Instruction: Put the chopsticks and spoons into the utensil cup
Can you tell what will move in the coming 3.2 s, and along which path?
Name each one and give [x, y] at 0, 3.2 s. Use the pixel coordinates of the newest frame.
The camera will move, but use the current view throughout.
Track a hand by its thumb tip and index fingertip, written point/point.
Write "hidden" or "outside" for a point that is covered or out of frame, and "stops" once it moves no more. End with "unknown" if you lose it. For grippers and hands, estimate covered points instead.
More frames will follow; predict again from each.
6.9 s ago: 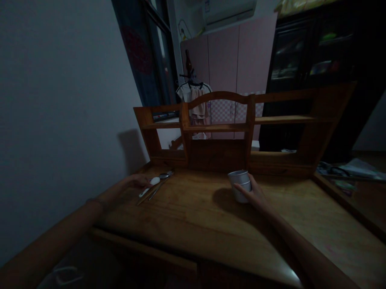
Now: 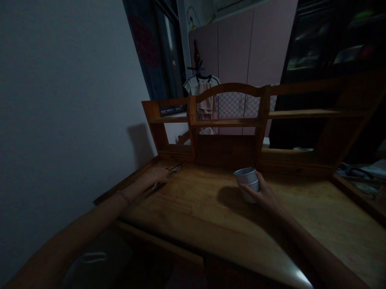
gray utensil cup: [248, 184] [187, 164]
right hand: [244, 185]/[252, 170] [251, 181]/[247, 182]

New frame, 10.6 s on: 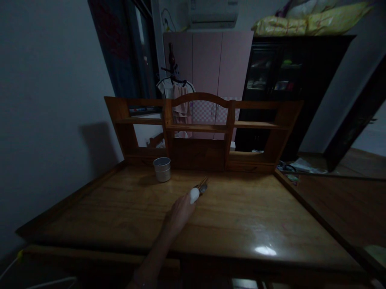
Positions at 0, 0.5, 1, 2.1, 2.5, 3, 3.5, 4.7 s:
gray utensil cup: [162, 169] [162, 169] [162, 169] [189, 159] [207, 182] [227, 171] [226, 173] [221, 177]
shiny metal spoon: hidden [192, 187] [192, 186] [183, 180] stops
pair of wooden chopsticks: [203, 183] [201, 183] [201, 184] [183, 195] stops
pair of wooden chopsticks: [206, 183] [204, 183] [205, 183] [186, 198] stops
left hand: [194, 202]/[191, 201] [198, 197]/[191, 192] [201, 197]/[190, 191] [193, 169]/[185, 156] [205, 190]/[203, 166] [186, 174]/[187, 165] [195, 183]/[197, 171] [194, 192]/[191, 188]

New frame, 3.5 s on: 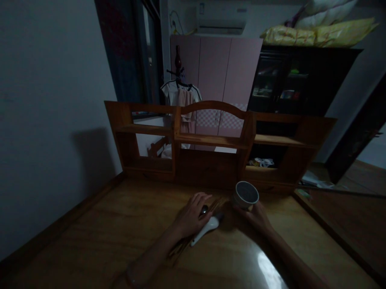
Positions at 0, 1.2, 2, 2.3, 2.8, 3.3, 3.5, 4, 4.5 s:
gray utensil cup: [245, 197] [241, 205] stops
left hand: [211, 213]/[213, 196] [208, 221]/[204, 216] [206, 219]/[201, 214] [205, 215]/[199, 211] [202, 211]/[197, 213] [202, 216]/[196, 217] [200, 215]/[195, 216] [196, 212]/[198, 210] [203, 217]/[197, 214]
right hand: [238, 206]/[242, 194] [257, 199]/[261, 184] [214, 253]/[214, 251] [214, 227]/[213, 229] [212, 224]/[204, 219] [210, 228]/[202, 220] [210, 228]/[202, 221] [210, 228]/[203, 222] [214, 222]/[206, 219]

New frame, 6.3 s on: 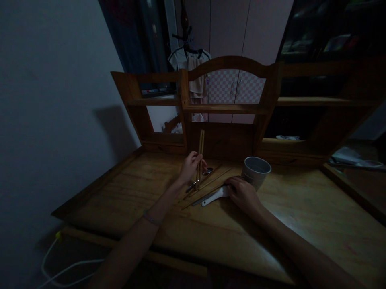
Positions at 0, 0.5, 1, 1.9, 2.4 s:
pair of wooden chopsticks: [200, 157] [205, 156] [213, 156] [218, 167] [213, 175]
left hand: [203, 155]/[203, 157] [209, 158]/[209, 155] [216, 166]/[217, 166] [217, 171]/[218, 173] [213, 180]/[210, 179]

